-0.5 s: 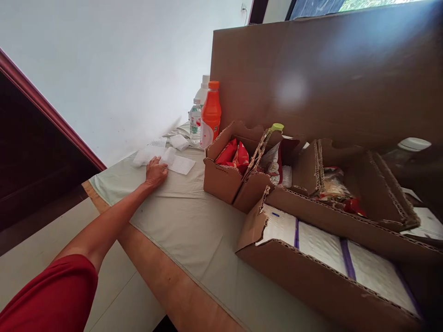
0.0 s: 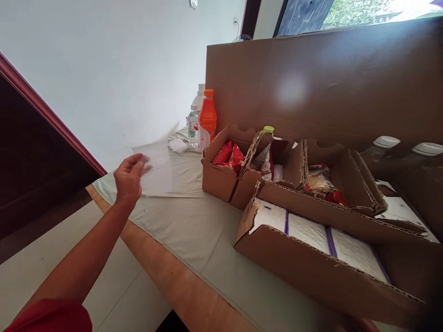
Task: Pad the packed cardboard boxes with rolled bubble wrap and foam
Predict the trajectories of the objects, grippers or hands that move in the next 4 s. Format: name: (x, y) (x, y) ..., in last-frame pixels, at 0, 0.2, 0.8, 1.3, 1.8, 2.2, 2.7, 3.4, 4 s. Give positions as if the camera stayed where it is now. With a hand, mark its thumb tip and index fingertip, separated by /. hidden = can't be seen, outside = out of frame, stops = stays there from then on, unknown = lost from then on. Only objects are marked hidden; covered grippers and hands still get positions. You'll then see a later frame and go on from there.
cardboard box with tissue packs: (325, 254) (325, 254) (325, 254) (325, 254) (368, 284) outside outside stops
bubble wrap sheet: (154, 168) (157, 174) outside outside outside outside outside (275, 330) outside
left hand: (144, 161)/(144, 155) (142, 172)/(143, 167) (232, 330)/(258, 293) (227, 247)/(227, 227) (270, 282)/(271, 249) (316, 319)/(314, 259) outside (226, 278)/(230, 258) (234, 259)/(241, 238)

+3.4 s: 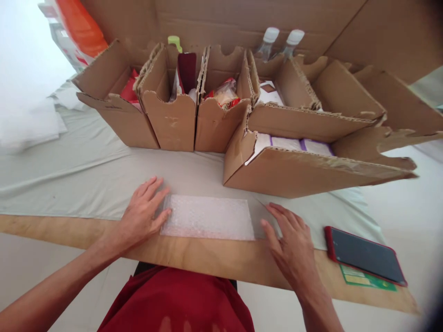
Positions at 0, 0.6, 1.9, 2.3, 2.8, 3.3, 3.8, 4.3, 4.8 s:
bubble wrap sheet: (208, 218) (190, 227) (192, 196) (191, 198) (192, 200) (192, 202) (188, 220) (182, 224) (218, 224)
left hand: (167, 207)/(170, 191) (164, 188)/(169, 169) (177, 212)/(186, 200) (171, 228)/(183, 218) (177, 207)/(181, 198) (177, 235)/(182, 218) (178, 222)/(186, 208) (174, 210)/(175, 175) (162, 202)/(168, 203)
right hand: (264, 220)/(264, 208) (221, 258)/(232, 224) (202, 236)/(191, 227) (206, 226)/(193, 224) (201, 227)/(193, 220) (200, 221)/(195, 213) (212, 223)/(215, 207) (207, 219)/(206, 226) (258, 216)/(258, 212)

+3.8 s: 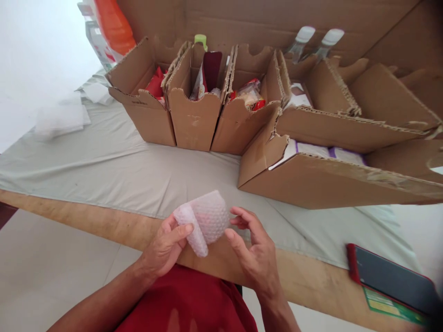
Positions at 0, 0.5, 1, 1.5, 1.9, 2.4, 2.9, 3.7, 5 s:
cardboard box with tissue packs: (332, 163) (332, 163) (332, 163) (332, 163) (332, 163) (332, 163) (332, 163) (332, 163) (319, 195)
bubble wrap sheet: (203, 220) (197, 224) (230, 228) (229, 225) (226, 229) (347, 210) (345, 149) (340, 157) (278, 190)
left hand: (194, 222)/(200, 209) (192, 209)/(195, 174) (176, 200)/(181, 201) (211, 242)/(217, 212) (190, 216)/(190, 214) (244, 152)/(245, 145) (294, 137)/(290, 144) unknown
right hand: (228, 226)/(231, 210) (224, 222)/(222, 229) (275, 225)/(275, 220) (251, 232)/(248, 214) (265, 221)/(264, 217) outside (414, 165)/(393, 161) outside/(402, 151) (289, 227)/(292, 209)

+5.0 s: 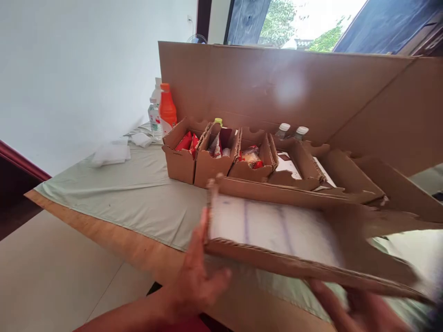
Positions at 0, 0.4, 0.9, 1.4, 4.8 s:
cardboard box with tissue packs: (298, 235) (105, 190) (139, 153) (153, 143) (220, 140)
bubble wrap sheet: (273, 231) (104, 185) (138, 144) (155, 135) hidden
left hand: (222, 265)/(202, 217) (121, 231)/(80, 214) (133, 185)/(117, 171) (148, 154)/(147, 149) (174, 230)/(176, 217)
right hand: (286, 266)/(288, 252) (149, 180)/(154, 160) (164, 197)/(160, 186) (166, 197)/(160, 190) (405, 305)/(386, 278)

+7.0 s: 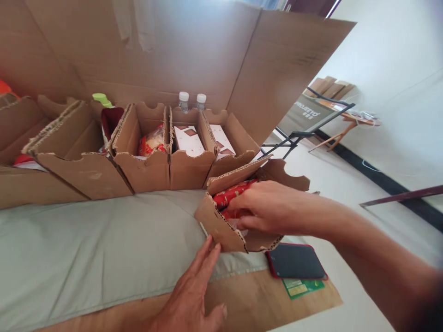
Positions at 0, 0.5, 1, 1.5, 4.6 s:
cardboard box with red and white snack packets: (249, 207) (247, 202) (247, 202) (287, 189) (253, 153)
small folded white padding sheet: (235, 222) outside (195, 235) (264, 247) (134, 268)
left hand: (212, 309)/(214, 245) outside/(143, 258) (195, 242)/(199, 234) (266, 258)/(263, 251) (115, 244)/(126, 238)

